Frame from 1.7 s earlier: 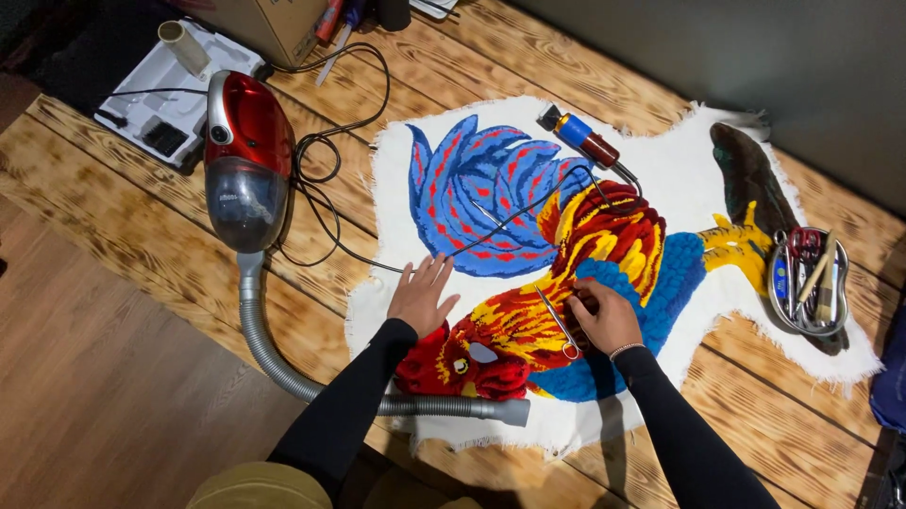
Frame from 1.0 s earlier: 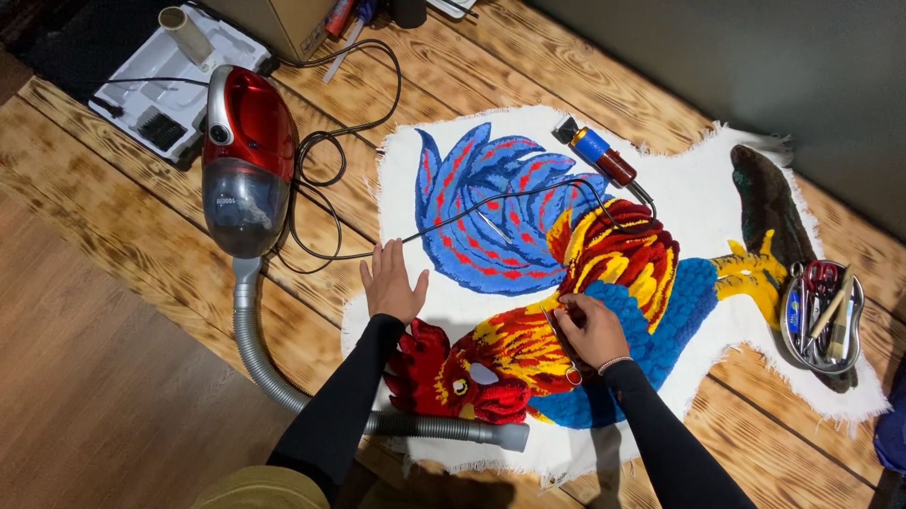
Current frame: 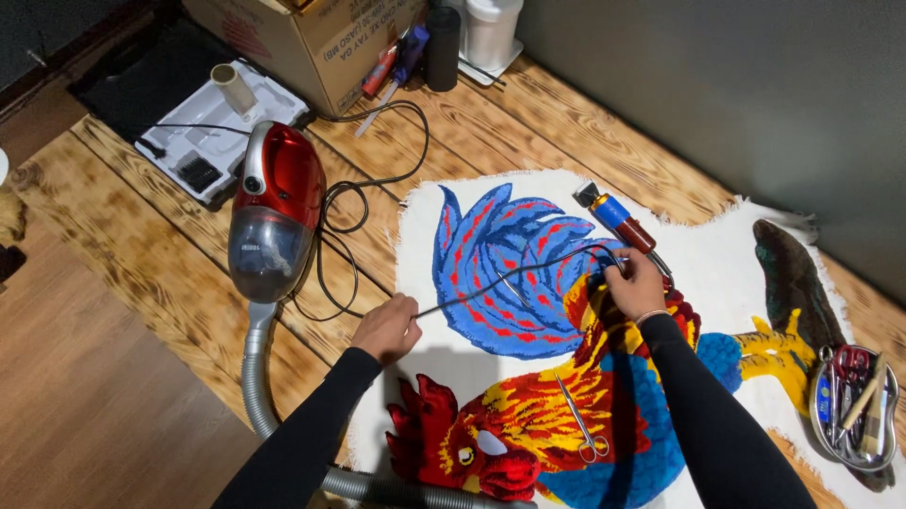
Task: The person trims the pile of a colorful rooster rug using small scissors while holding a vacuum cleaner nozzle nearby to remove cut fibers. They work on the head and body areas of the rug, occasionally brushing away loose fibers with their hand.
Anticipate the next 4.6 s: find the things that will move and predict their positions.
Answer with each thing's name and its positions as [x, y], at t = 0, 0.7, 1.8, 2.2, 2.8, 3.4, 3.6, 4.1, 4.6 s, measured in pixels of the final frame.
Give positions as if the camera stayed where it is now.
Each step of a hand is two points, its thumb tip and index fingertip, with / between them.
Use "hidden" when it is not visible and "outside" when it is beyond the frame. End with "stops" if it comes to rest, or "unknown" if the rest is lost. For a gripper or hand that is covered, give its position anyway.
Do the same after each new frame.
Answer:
colorful rooster rug on white backing: [595, 353] [579, 366] [564, 360] [575, 356] [559, 371] [564, 348] [557, 344] [570, 348] [583, 340]
red and blue electric clipper: [616, 218] [616, 218] [616, 218] [616, 218] [616, 218] [616, 218] [616, 218] [616, 218] [696, 257]
left hand: [410, 325]/[407, 324] [399, 249]/[384, 242] [390, 249]/[374, 260] [387, 237]/[373, 240] [481, 164]/[475, 157] [644, 238]/[647, 211] [641, 242]/[641, 210] [651, 243]/[638, 205] [550, 202]/[542, 165]
right hand: [613, 269]/[615, 259] [763, 303]/[788, 293] [809, 356]/[836, 345] [794, 422]/[799, 411] outside [768, 357]/[773, 349] [772, 359]/[773, 358] [751, 323]/[761, 324] [677, 276]/[696, 277]

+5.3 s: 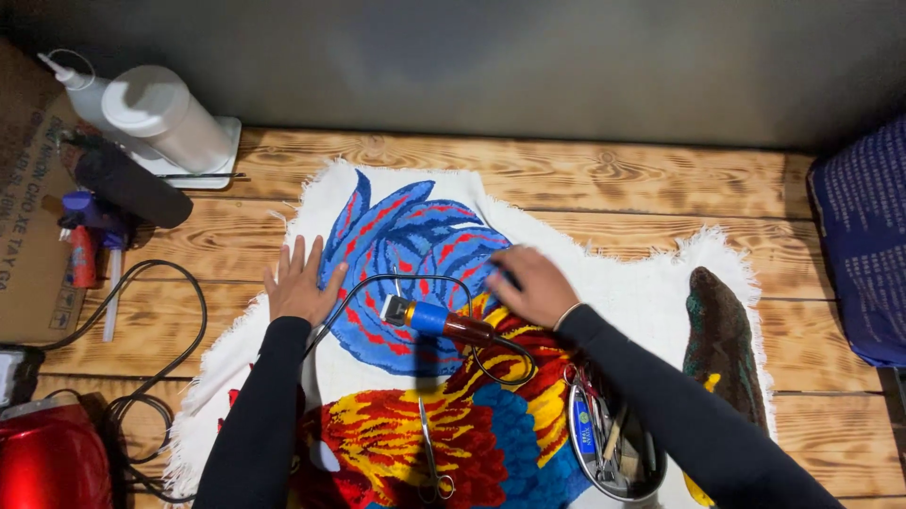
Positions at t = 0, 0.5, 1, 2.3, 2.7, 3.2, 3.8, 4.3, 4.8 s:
colorful rooster rug on white backing: [474, 385] [483, 386] [480, 379] [498, 414] [524, 449] stops
metal tray of tools: [612, 436] [612, 436] [612, 436] [612, 436] [610, 446] [650, 350] [695, 336] stops
left hand: [342, 266]/[316, 236] [312, 263]/[306, 239] [312, 259]/[304, 238] [560, 364]/[559, 323] [566, 489]/[553, 442] outside/[556, 451] outside/[551, 454] outside outside
right hand: [498, 285]/[501, 258] [642, 254]/[653, 255] [553, 229]/[561, 230] [696, 330]/[702, 299] [646, 445]/[650, 423] [682, 346]/[688, 340] [711, 476]/[732, 432] outside/[744, 498] outside

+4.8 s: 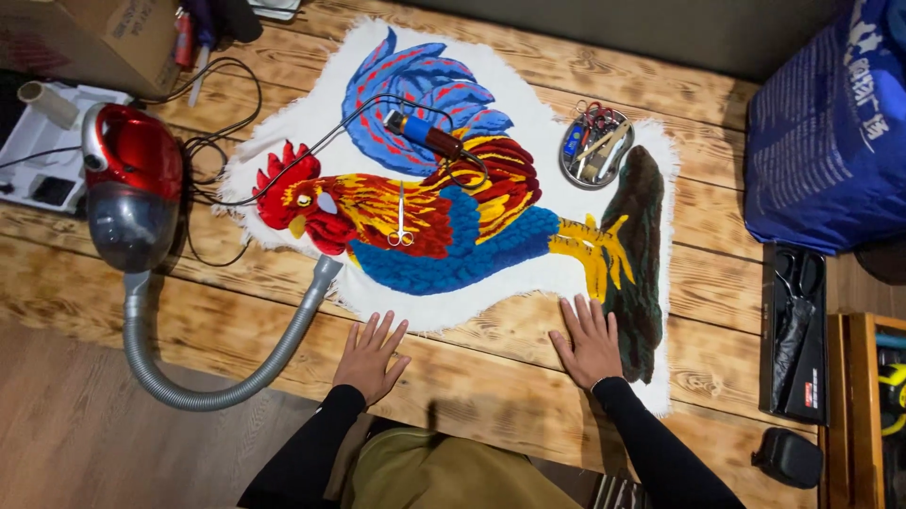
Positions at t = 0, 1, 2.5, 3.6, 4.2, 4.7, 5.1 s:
small silver scissors: [401, 218] [401, 218] [461, 255] [488, 285] stops
grey vacuum hose nozzle: [323, 277] [277, 313] [404, 326] [431, 300] stops
left hand: [406, 357]/[404, 320] [279, 338]/[265, 318] [414, 337]/[397, 324] [440, 308]/[421, 310] stops
right hand: [557, 332]/[571, 298] [329, 333]/[328, 304] [482, 275]/[491, 264] [505, 302]/[519, 282] [509, 297]/[514, 281] [509, 295]/[518, 285] [510, 300]/[524, 278]

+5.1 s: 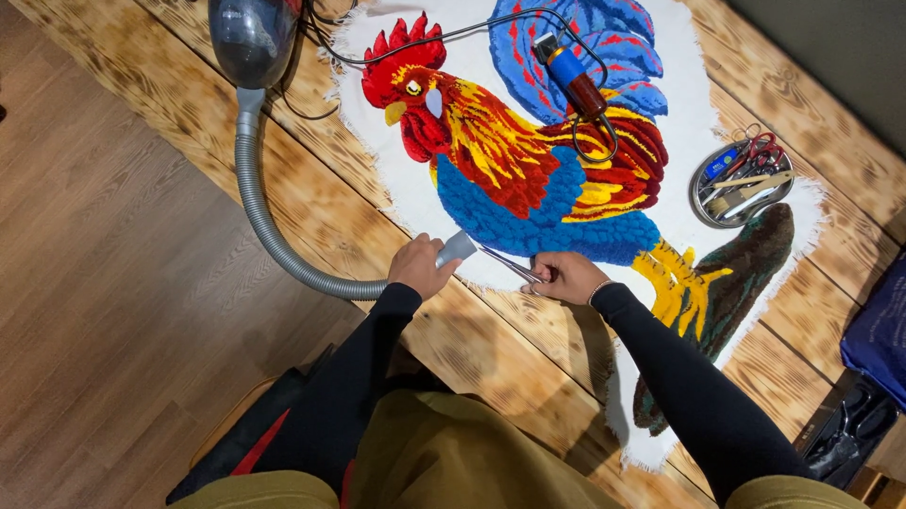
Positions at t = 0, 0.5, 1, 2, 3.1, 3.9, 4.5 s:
right hand: [526, 291]/[552, 278] [525, 289]/[548, 279] [526, 289]/[552, 278] [515, 290]/[545, 281] [509, 286]/[534, 282] [503, 288]/[528, 284] [501, 288]/[526, 284]

